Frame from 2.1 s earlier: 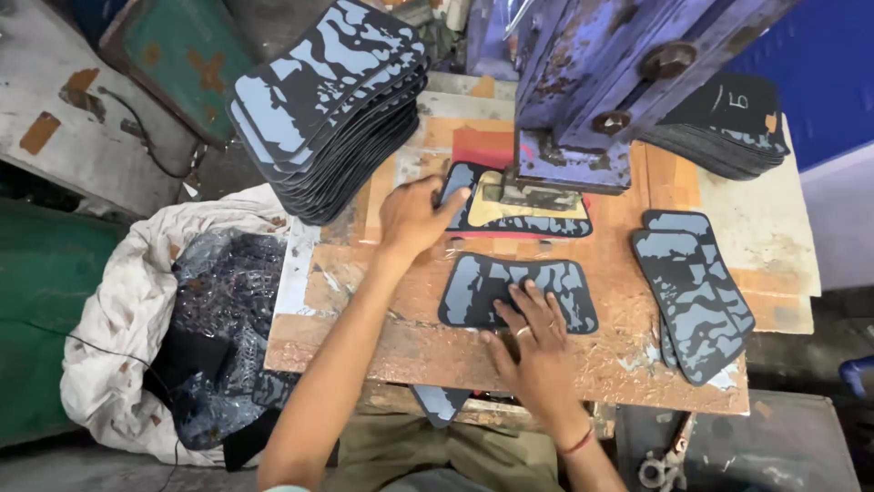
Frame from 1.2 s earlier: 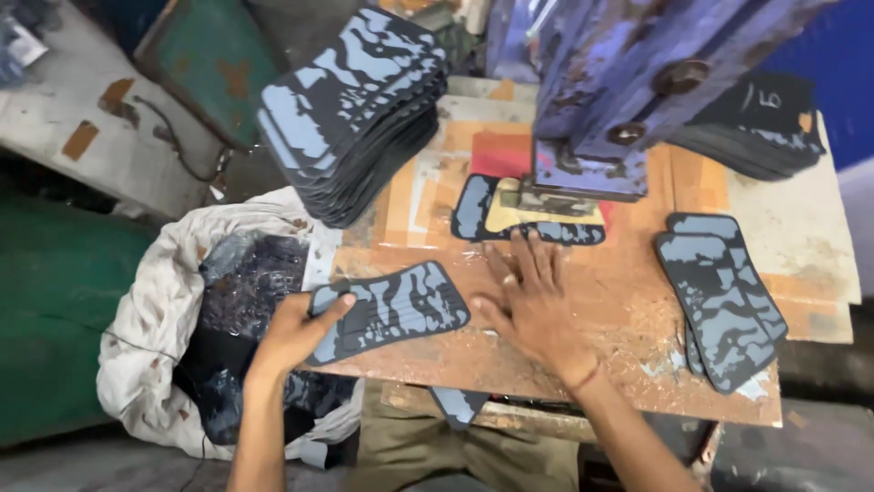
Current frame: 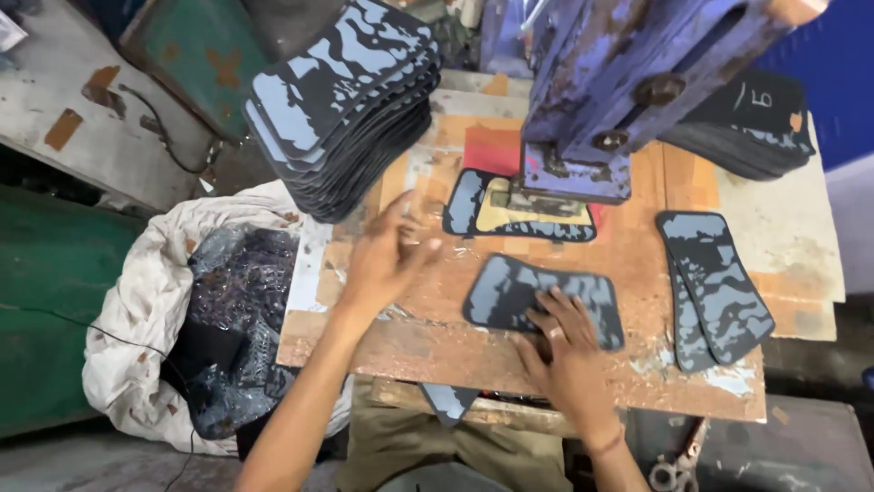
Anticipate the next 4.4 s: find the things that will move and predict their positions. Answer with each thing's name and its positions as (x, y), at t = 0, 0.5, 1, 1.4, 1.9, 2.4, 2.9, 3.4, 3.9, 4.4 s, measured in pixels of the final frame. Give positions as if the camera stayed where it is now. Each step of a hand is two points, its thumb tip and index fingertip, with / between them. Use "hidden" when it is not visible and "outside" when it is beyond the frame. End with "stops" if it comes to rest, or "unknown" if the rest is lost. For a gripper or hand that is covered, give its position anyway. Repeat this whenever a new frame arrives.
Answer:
black and blue camouflage panel: (519, 212) (421, 265) (393, 305) (389, 304) (333, 67) (339, 88) (339, 88) (339, 88) (339, 88) hidden
black and blue camouflage panel: (542, 301) (544, 300) (522, 210) (521, 208) (521, 208) (521, 208) (392, 273) (393, 302) (387, 301) (337, 49)
black and blue camouflage panel: (716, 284) (716, 284) (716, 284) (716, 284) (705, 284) (535, 295) (538, 287) (522, 220) (511, 216) (511, 216)
black and blue camouflage panel: (691, 314) (691, 314) (691, 314) (691, 314) (691, 314) (691, 314) (691, 314) (691, 314) (691, 314) (721, 273)
left hand: (435, 242)/(412, 197) (373, 275)/(358, 256) (358, 296)/(357, 298) (350, 297)/(349, 291) (278, 82)/(254, 34) (437, 225)/(416, 182) (341, 281)/(341, 278) (356, 293)/(355, 297) (347, 302)/(349, 299) (286, 66)/outside
right hand: (520, 335)/(534, 312) (479, 382)/(502, 320) (452, 282)/(476, 229) (493, 342)/(509, 298) (681, 283)/(710, 270) (517, 325)/(528, 310) (476, 369)/(497, 308) (461, 285)/(479, 235) (490, 350)/(500, 309) (712, 292)/(715, 295)

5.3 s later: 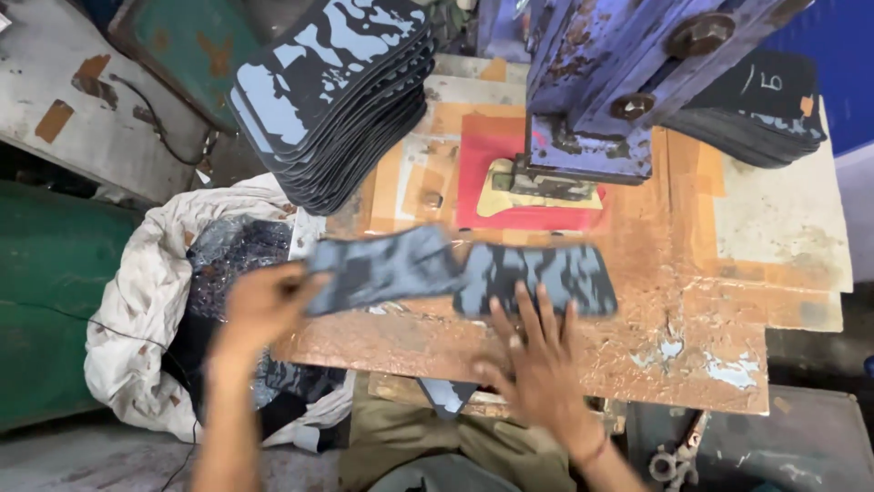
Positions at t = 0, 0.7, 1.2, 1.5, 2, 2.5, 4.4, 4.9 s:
black and blue camouflage panel: (382, 269) (382, 293) (357, 205) (334, 44) (312, 66) (312, 66) hidden hidden
black and blue camouflage panel: (535, 280) (517, 201) (517, 201) (517, 201) (517, 201) (396, 293) (326, 59) (326, 59)
stack of camouflage panels: (751, 127) (751, 127) (751, 127) (751, 127) (751, 127) (751, 127) (742, 248) (723, 250)
black panel marked 15: (755, 90) (755, 90) (755, 90) (755, 90) (755, 90) (755, 90) (771, 213) (534, 412)
left hand: (328, 281)/(322, 288) (345, 290)/(337, 299) (306, 213)/(310, 214) (274, 63)/(231, 8) (448, 203)/(429, 166) (345, 289)/(334, 281) (591, 402)/(609, 378) (325, 305)/(329, 335)
right hand: (478, 364)/(499, 302) (471, 328)/(486, 273) (482, 349)/(491, 309) (488, 347)/(495, 312) (540, 328)/(522, 357) (786, 179)/(821, 176) (791, 249)/(832, 251) (603, 418)/(585, 403)

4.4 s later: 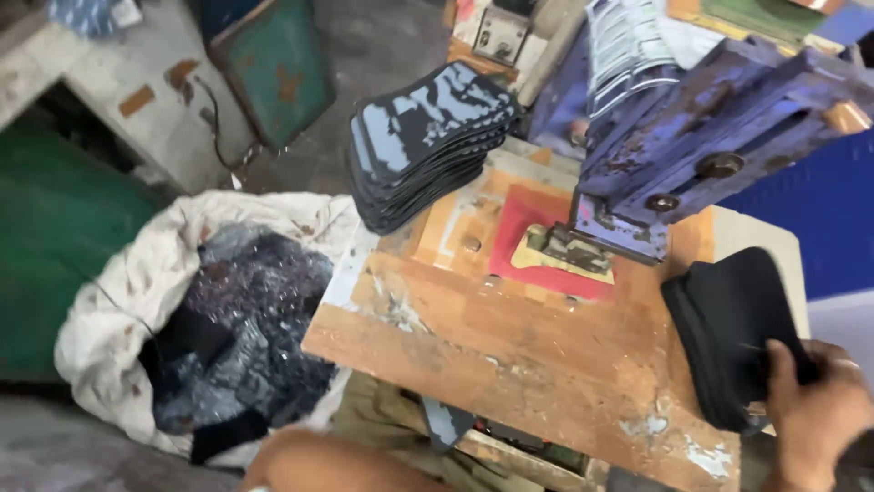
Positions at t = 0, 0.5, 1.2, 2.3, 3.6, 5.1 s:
black panel marked 15: (748, 321) (532, 466) (521, 458) stops
black and blue camouflage panel: hidden (726, 335) (726, 335) (726, 335) (531, 266) (544, 261)
black and blue camouflage panel: hidden hidden hidden hidden (715, 340) (562, 352)
left hand: (593, 452)/(611, 431) (355, 330)/(349, 360) (403, 297)/(399, 324) (392, 288)/(393, 311) (402, 293)/(402, 313) (419, 287)/(413, 281)
right hand: (764, 356)/(798, 363) (593, 485)/(579, 466) outside/(544, 467) (570, 468)/(580, 467) (468, 313)/(494, 267) (571, 392)/(588, 366)

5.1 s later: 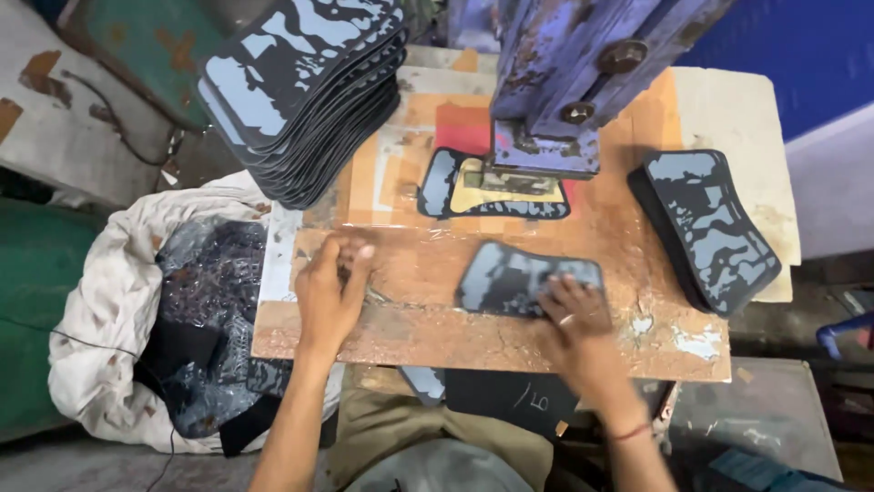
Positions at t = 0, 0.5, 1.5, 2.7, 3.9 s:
black and blue camouflage panel: (493, 191) (489, 213) (358, 295) (281, 73) (281, 73)
black and blue camouflage panel: (530, 283) (499, 286) (481, 201) (487, 200) (355, 303)
black and blue camouflage panel: (712, 225) (712, 225) (712, 225) (677, 228) (481, 195)
left hand: (364, 255)/(358, 249) (425, 217)/(416, 216) (318, 306)/(318, 301) (424, 195)/(410, 189) (321, 309)/(318, 308)
right hand: (548, 321)/(560, 290) (446, 364)/(464, 308) (465, 335)/(474, 285) (632, 262)/(634, 249) (448, 314)/(459, 258)

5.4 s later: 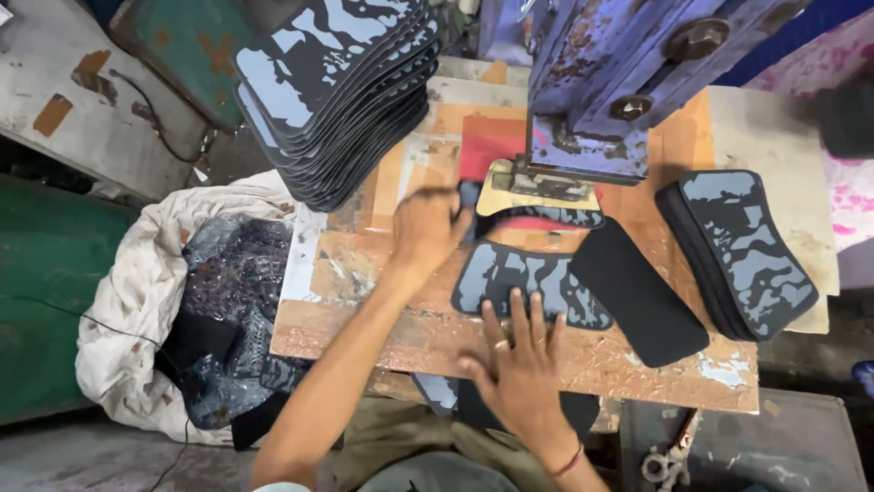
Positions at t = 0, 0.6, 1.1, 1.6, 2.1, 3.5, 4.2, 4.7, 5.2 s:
black and blue camouflage panel: (527, 213) (392, 296) (389, 307) (350, 123) (329, 48) (329, 48) (329, 48) (329, 48) hidden
black and blue camouflage panel: (533, 287) (517, 208) (519, 209) (519, 209) (519, 209) (385, 312) (378, 313) (366, 305) (349, 208)
black and blue camouflage panel: (639, 292) (639, 292) (637, 297) (619, 296) (531, 298) (520, 207) (532, 212) stops
black and blue camouflage panel: (747, 251) (747, 251) (747, 251) (747, 251) (747, 251) (747, 251) (747, 251) (747, 251) (731, 243)
left hand: (466, 206)/(451, 210) (355, 293)/(352, 289) (353, 304)/(349, 300) (299, 151)/(297, 151) (384, 210)/(358, 169) (346, 298)/(341, 299) (338, 303)/(339, 291) (309, 318)/(310, 306) unknown
right hand: (466, 361)/(489, 310) (444, 276)/(469, 221) (609, 329)/(665, 285) (608, 338)/(620, 325) (506, 332)/(523, 316) (453, 280)/(474, 223) (485, 328)/(504, 273) (528, 349)/(542, 306) (723, 273)/(748, 251)

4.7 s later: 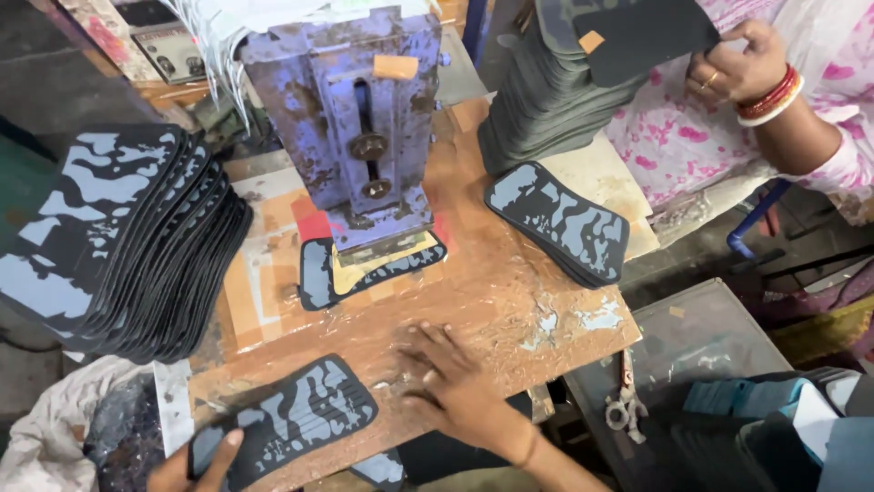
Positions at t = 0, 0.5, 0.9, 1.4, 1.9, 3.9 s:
black and blue camouflage panel: (281, 421) (204, 345) (98, 240) (98, 240) (98, 240) hidden
black and blue camouflage panel: (371, 269) (371, 269) (371, 269) (262, 390) (288, 417) (76, 239)
black and blue camouflage panel: (559, 220) (537, 225) (424, 346) (409, 346) (370, 271) (363, 263)
right hand: (418, 395)/(412, 350) (536, 254)/(546, 228) (419, 391)/(419, 351) (376, 446)/(372, 378) (330, 367)/(328, 306) outside

